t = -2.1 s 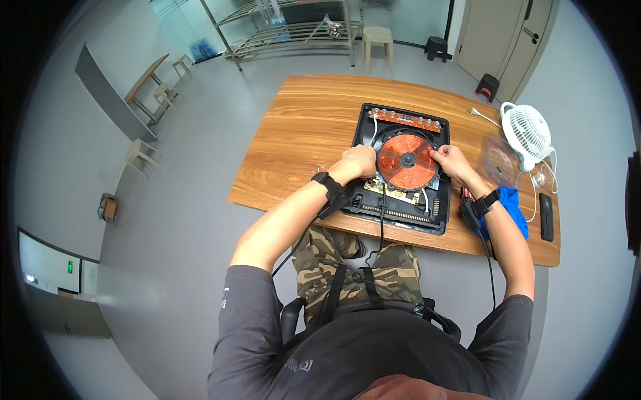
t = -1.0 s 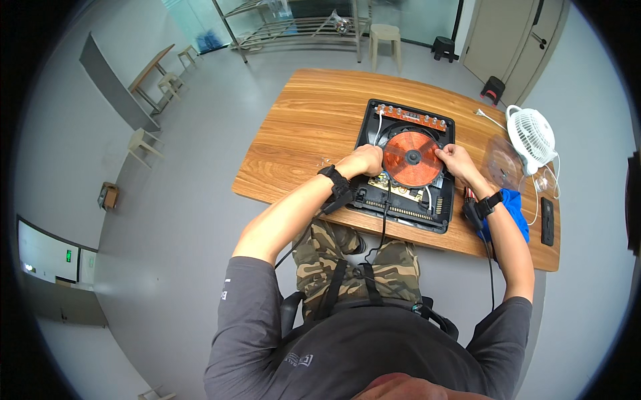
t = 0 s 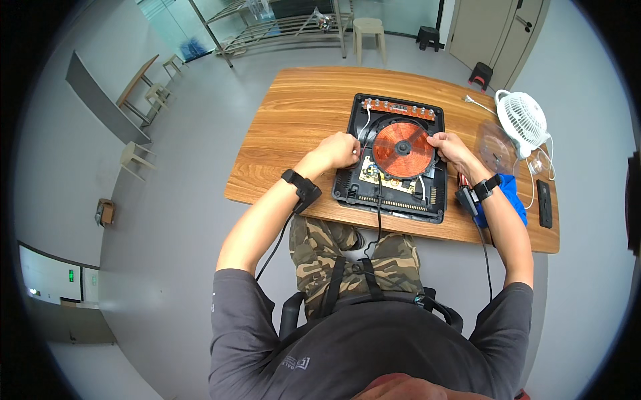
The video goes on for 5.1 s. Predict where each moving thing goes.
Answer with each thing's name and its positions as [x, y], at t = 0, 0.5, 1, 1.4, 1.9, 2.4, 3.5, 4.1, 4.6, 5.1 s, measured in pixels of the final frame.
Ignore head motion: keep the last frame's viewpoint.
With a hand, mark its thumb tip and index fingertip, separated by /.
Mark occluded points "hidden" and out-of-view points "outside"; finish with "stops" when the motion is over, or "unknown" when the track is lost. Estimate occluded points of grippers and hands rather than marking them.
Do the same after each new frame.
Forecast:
round copper induction coil: [403, 149] [405, 147] [409, 134] [386, 122] [294, 116] [273, 131] [280, 139] stops
main circuit board with power cord: [389, 180] [392, 180] [397, 179] [369, 167] [275, 157] [262, 166] [258, 167] [260, 166] [264, 164] [264, 164]
left hand: [354, 157]/[354, 154] [366, 175]/[367, 165] [368, 170]/[364, 164] [327, 153]/[329, 151] [245, 154]/[243, 154] [238, 166]/[236, 167] [239, 179]/[235, 176] [232, 175]/[234, 172] [272, 152]/[273, 149] [336, 151]/[335, 144]
right hand: [427, 137]/[432, 144] [428, 135]/[433, 143] [437, 121]/[437, 129] [421, 104]/[423, 114] [326, 92]/[328, 99] [299, 110]/[301, 116] [302, 127]/[302, 131] [303, 129]/[307, 134] [420, 95]/[423, 102] [461, 160]/[472, 166]

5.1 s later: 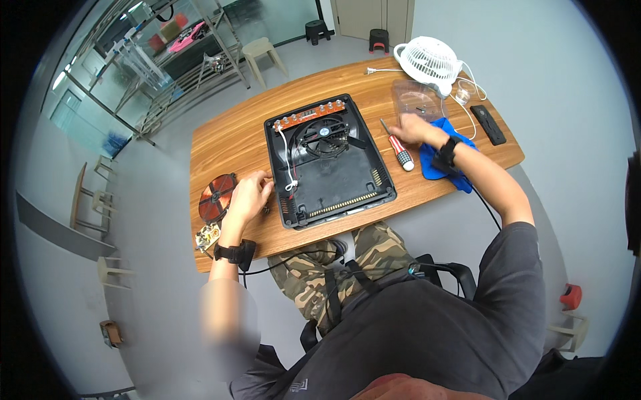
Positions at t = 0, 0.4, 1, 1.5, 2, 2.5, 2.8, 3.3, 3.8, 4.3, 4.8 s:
black induction cooker base: [327, 161] [327, 161] [327, 160] [330, 176] stops
screwdriver with red, white and black handle: [399, 149] [393, 145] [398, 112] [364, 101] [360, 110] [357, 104] [357, 104] [354, 104] [349, 102] [348, 105] [343, 100]
left hand: [271, 183]/[268, 177] [287, 195]/[280, 178] [293, 204]/[290, 191] [294, 225]/[289, 210] [326, 146]/[324, 135] [361, 123]/[348, 120] [361, 121]/[350, 121] [359, 122]/[350, 121] [357, 121]/[347, 117] [355, 120]/[344, 118] [354, 122]/[349, 115]
right hand: [390, 130]/[403, 129] [392, 155]/[403, 137] [402, 112]/[411, 109] [377, 101]/[381, 92] [364, 113]/[365, 100] [362, 116]/[358, 105] [362, 116]/[362, 103] [360, 116]/[355, 103] [350, 113]/[349, 103] [335, 97]/[353, 92] [336, 102]/[340, 93]

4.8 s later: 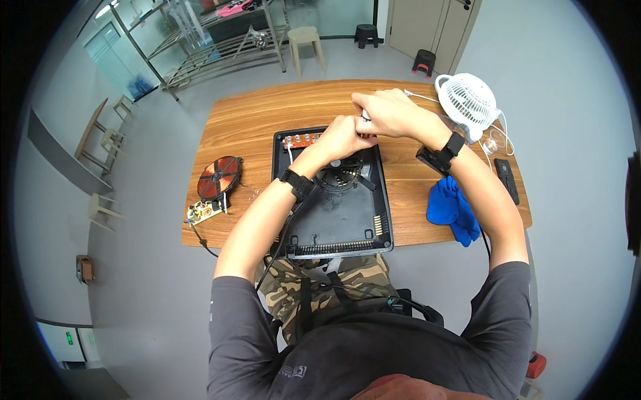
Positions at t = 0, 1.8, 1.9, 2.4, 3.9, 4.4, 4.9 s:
screwdriver with red, white and black handle: [365, 125] hidden hidden [363, 117] [359, 137] [357, 139] [352, 129]
left hand: [373, 144]/[369, 135] [381, 134]/[367, 131] [380, 135]/[367, 131] [377, 133]/[366, 127] [371, 123]/[367, 116] [372, 131]/[367, 127] [368, 138]/[360, 131]
right hand: [359, 121]/[366, 111] [353, 109]/[371, 110] [354, 110]/[369, 111] [354, 108]/[374, 108] [351, 108]/[361, 104] [343, 109]/[360, 104] [346, 110]/[358, 101]

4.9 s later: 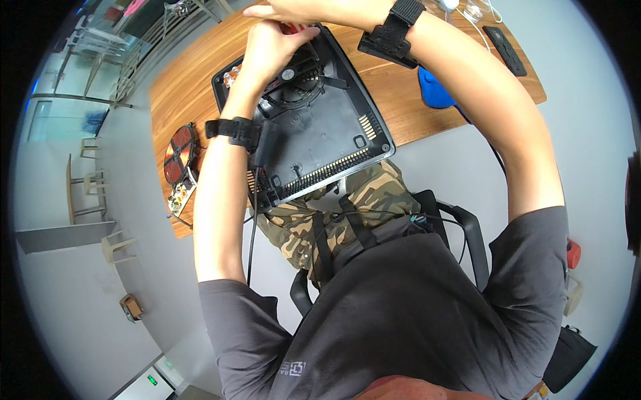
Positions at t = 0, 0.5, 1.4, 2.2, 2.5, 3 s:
screwdriver with red, white and black handle: [289, 29] [287, 27] hidden [296, 25] [303, 22] [311, 20]
left hand: [315, 31]/[303, 28] [311, 26]/[300, 20] [319, 34]/[311, 27] [314, 52]/[306, 46] [312, 64]/[310, 58] [325, 59]/[318, 52]
right hand: [268, 10]/outside [277, 9]/outside [279, 13]/outside [287, 25]/outside [286, 13]/outside [300, 11]/outside

